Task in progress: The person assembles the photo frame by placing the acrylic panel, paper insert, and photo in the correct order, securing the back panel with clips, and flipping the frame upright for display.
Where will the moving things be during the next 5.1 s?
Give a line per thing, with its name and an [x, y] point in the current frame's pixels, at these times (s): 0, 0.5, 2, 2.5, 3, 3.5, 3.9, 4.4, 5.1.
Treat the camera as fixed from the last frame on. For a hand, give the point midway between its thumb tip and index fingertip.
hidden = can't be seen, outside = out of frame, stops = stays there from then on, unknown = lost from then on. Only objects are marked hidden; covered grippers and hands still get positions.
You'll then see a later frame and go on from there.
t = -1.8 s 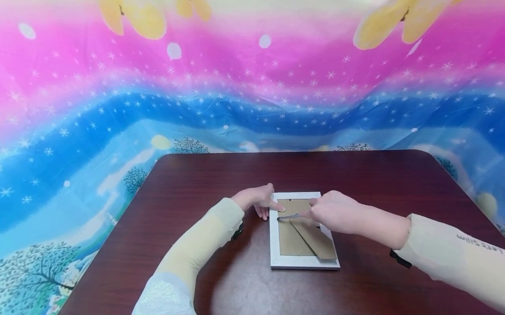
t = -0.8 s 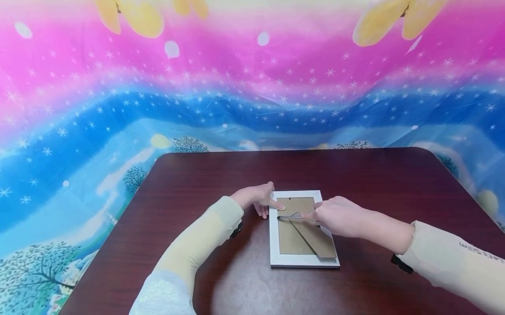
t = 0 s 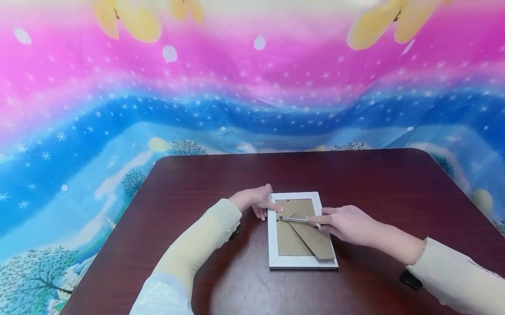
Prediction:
black and yellow screwdriver: [322, 223] [335, 222] [340, 250] [340, 247] [340, 237] [360, 211] [369, 206] [370, 214] [370, 216]
right hand: [316, 226] [330, 225] [338, 255] [336, 252] [335, 242] [352, 212] [365, 209] [368, 218] [367, 217]

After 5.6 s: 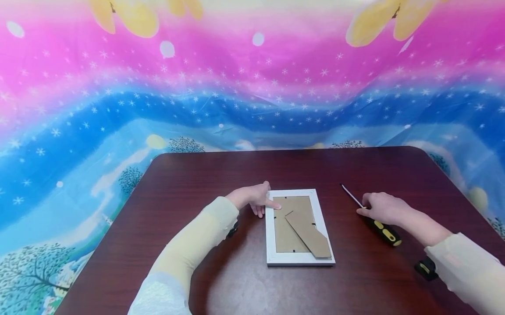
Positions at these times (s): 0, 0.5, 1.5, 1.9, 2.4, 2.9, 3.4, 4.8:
left hand: [278, 198] [278, 199] [271, 215] [272, 218] [274, 223] [274, 225] [275, 221] [283, 221]
right hand: [365, 214] [363, 206] [333, 210] [324, 214] [319, 216] [316, 217] [315, 218] [319, 215]

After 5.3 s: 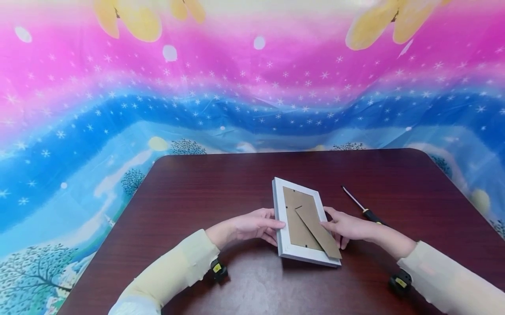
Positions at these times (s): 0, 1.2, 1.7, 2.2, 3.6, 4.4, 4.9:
rectangular photo frame: [304, 222] [287, 200] [286, 199] [286, 199] [290, 194] stops
left hand: [289, 226] [287, 200] [294, 203] [295, 205] [272, 187] [271, 196] [268, 195]
right hand: [320, 217] [311, 183] [295, 155] [287, 157] [309, 153] [317, 162] [316, 174]

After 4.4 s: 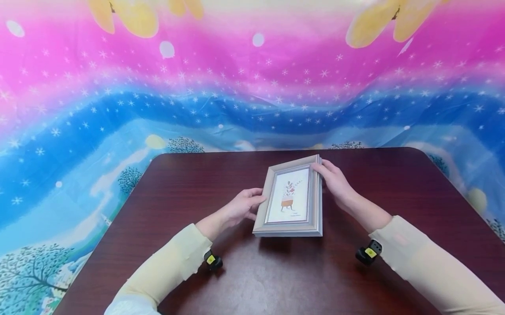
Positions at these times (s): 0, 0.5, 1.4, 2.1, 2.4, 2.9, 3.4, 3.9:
rectangular photo frame: [290, 197] [290, 197] [291, 203] [289, 211] stops
right hand: [316, 162] [314, 173] [316, 186] [312, 196] stops

